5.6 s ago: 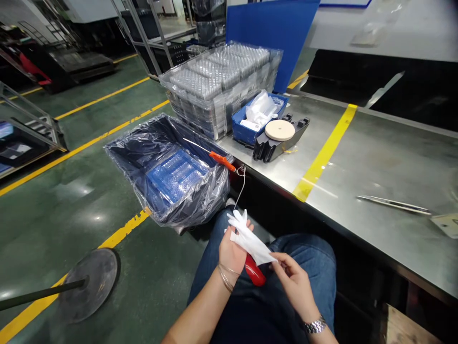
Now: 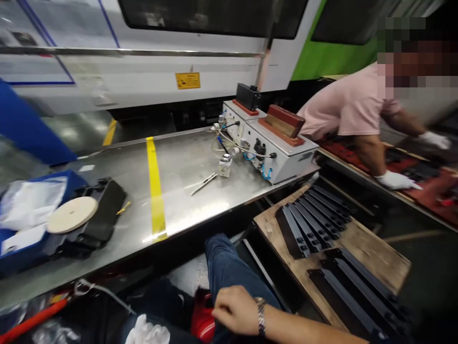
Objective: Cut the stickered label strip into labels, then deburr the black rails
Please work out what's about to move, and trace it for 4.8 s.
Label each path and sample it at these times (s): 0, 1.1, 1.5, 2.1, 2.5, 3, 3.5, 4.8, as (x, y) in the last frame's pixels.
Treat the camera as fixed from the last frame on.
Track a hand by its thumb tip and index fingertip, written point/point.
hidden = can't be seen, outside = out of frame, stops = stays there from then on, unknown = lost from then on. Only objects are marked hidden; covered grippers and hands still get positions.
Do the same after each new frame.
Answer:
black plastic rail: hidden (220, 281) outside outside outside outside outside outside
thin metal deburring blade: (205, 183) (205, 183) (202, 194) (197, 224) (190, 270) (168, 335) outside outside
right hand: (216, 315)/(221, 317) (230, 284)/(233, 278) (204, 191)/(203, 192) unknown

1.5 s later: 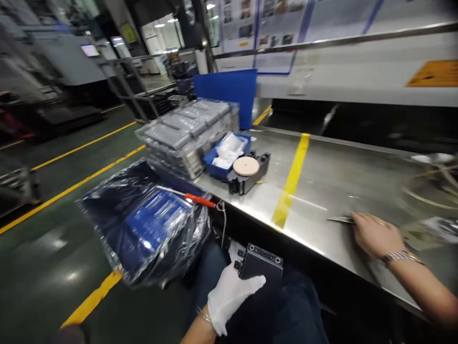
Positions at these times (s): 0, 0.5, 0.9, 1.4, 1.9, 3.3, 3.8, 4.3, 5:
black plastic rail: (256, 296) (244, 311) (244, 287) (243, 290) (236, 286) (238, 326) (238, 332) (239, 337) (228, 327)
thin metal deburring blade: (345, 220) (333, 250) (318, 288) (286, 312) outside (250, 242) (248, 238) (254, 276) (239, 284)
left hand: (263, 278)/(259, 261) (253, 275)/(252, 262) (232, 257)/(247, 257) (233, 259)/(251, 260) (218, 257)/(233, 250) (234, 268)/(246, 276) unknown

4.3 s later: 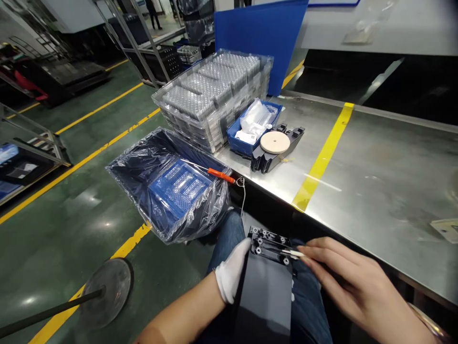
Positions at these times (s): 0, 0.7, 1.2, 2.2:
black plastic rail: (266, 291) (260, 286) (250, 263) (254, 247)
thin metal deburring blade: (292, 253) (276, 258) (286, 227) (276, 228)
left hand: (255, 238)/(270, 251) (254, 234)/(277, 244) (237, 224)/(259, 231) (253, 259)/(253, 223)
right hand: (305, 264)/(296, 257) (289, 267)/(278, 258) (299, 251)/(289, 238) (292, 242)/(283, 227)

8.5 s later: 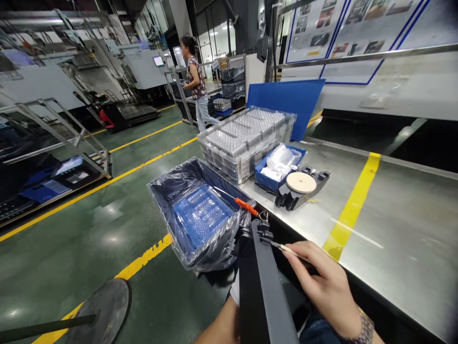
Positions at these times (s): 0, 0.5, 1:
black plastic rail: hidden (248, 267) (227, 244)
thin metal deburring blade: (281, 247) (302, 256) (267, 303)
right hand: (290, 256)/(287, 253) (307, 272)/(302, 266) (277, 316)/(269, 319)

